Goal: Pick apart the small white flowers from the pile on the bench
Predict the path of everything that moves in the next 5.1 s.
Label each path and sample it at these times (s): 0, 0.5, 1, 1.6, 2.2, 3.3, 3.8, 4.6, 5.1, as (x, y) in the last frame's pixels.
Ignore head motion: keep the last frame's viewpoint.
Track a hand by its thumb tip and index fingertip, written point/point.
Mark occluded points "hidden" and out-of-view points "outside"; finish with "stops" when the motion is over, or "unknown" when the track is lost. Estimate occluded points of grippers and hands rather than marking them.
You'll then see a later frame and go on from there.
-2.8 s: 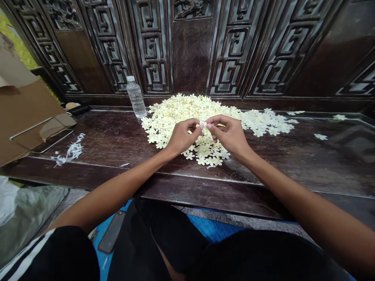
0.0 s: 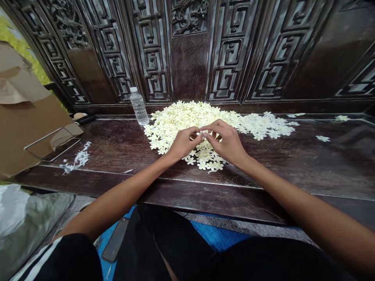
left hand: (206, 134)/(205, 136) (203, 131)/(202, 135) (197, 131)/(193, 136) (206, 134)/(202, 138) (206, 130)/(200, 136) (209, 132)/(202, 135) (209, 131)/(204, 139) (208, 128)/(209, 144) (209, 131)/(208, 142)
right hand: (205, 133)/(200, 131) (204, 132)/(204, 131) (201, 137)/(194, 133) (204, 133)/(199, 131) (207, 132)/(204, 129) (205, 131)/(210, 138) (205, 133)/(212, 140) (208, 137)/(207, 140) (214, 139)/(209, 142)

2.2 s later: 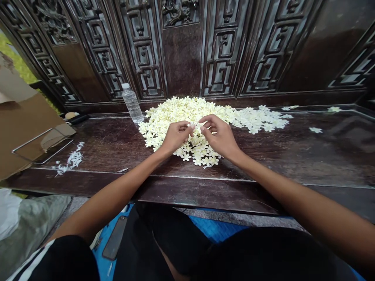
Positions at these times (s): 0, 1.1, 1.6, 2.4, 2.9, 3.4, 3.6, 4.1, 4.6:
small white flower cluster: (195, 125) (198, 127) (199, 128) stops
left hand: (200, 125)/(195, 132) (203, 128)/(196, 130) (202, 127)/(198, 135) (201, 123)/(203, 140) (202, 126)/(202, 137) (202, 127)/(199, 137) (202, 126)/(198, 134) stops
right hand: (201, 127)/(198, 125) (198, 127)/(204, 133) (198, 128)/(206, 136) (202, 133)/(201, 136) (208, 134)/(203, 138) (201, 132)/(206, 137) stops

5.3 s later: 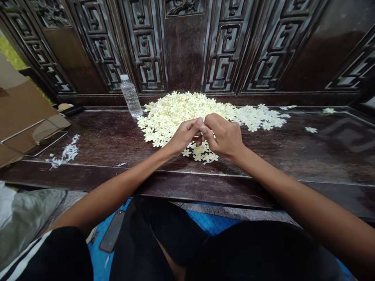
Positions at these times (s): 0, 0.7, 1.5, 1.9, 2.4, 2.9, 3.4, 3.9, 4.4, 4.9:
right hand: (201, 127)/(205, 129) (202, 126)/(203, 130) (201, 121)/(209, 129) (204, 121)/(212, 131) (205, 120)/(208, 130) (203, 120)/(210, 128) (204, 120)/(212, 131) (202, 127)/(207, 131) (203, 127)/(209, 133) (204, 125)/(209, 126)

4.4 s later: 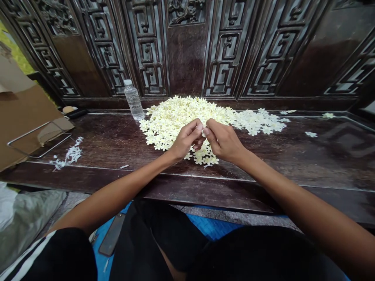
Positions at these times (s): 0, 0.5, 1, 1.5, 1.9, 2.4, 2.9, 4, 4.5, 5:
left hand: (206, 126)/(200, 135) (206, 127)/(201, 135) (203, 126)/(192, 129) (203, 122)/(199, 128) (205, 125)/(197, 130) (207, 125)/(198, 131) (207, 127)/(199, 132) (205, 127)/(199, 132) (207, 129)/(199, 133) (201, 124)/(196, 127)
right hand: (204, 131)/(210, 137) (205, 129)/(209, 130) (202, 124)/(206, 123) (204, 122)/(206, 131) (205, 125)/(209, 130) (208, 127)/(215, 131) (205, 126)/(214, 132) (207, 128)/(209, 134) (205, 124)/(210, 130) (208, 129)/(207, 132)

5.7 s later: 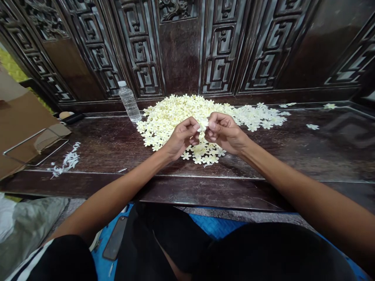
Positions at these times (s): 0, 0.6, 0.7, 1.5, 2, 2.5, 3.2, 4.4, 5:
small white flower cluster: (203, 123) (202, 123) (201, 121) (196, 126) (199, 125) (200, 124) (201, 124) (195, 125) (198, 127)
small white flower: hidden hidden hidden hidden hidden hidden (203, 125) hidden (301, 110)
left hand: (204, 125)/(194, 130) (201, 123)/(195, 130) (198, 120)/(194, 127) (197, 121)/(195, 127) (199, 121)/(199, 127) (202, 124)/(201, 127) (203, 124)/(201, 129) (196, 121)/(195, 128) (201, 124)/(202, 130)
right hand: (208, 126)/(213, 130) (206, 121)/(210, 126) (206, 119)/(210, 126) (198, 128)/(202, 130) (201, 127)/(207, 133) (203, 124)/(212, 133) (201, 121)/(212, 133) unknown

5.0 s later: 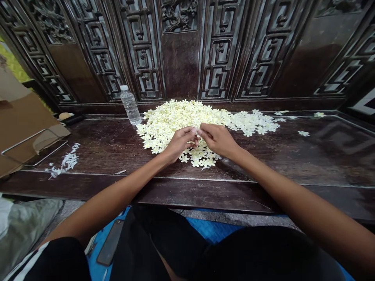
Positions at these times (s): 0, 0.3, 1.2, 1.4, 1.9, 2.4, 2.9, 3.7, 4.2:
small white flower cluster: (197, 131) (198, 131) (198, 131) (198, 131) (198, 130) (197, 130) (195, 131) (189, 130) (188, 134)
small white flower: hidden hidden hidden hidden (201, 130) (208, 126) (198, 128) (199, 128) (203, 127)
left hand: (200, 129)/(200, 135) (199, 129)/(200, 135) (198, 129)/(196, 134) (200, 129)/(198, 134) (199, 128)/(198, 134) (193, 130)/(191, 132) (192, 131)/(192, 133) (186, 130)/(185, 131) (189, 129)/(189, 132)
right hand: (198, 131)/(206, 138) (199, 131)/(207, 137) (201, 129)/(205, 135) (202, 130)/(207, 134) (202, 128)/(207, 134) (207, 121)/(213, 127) (198, 122)/(205, 135) (201, 125)/(203, 129) (201, 122)/(208, 130)

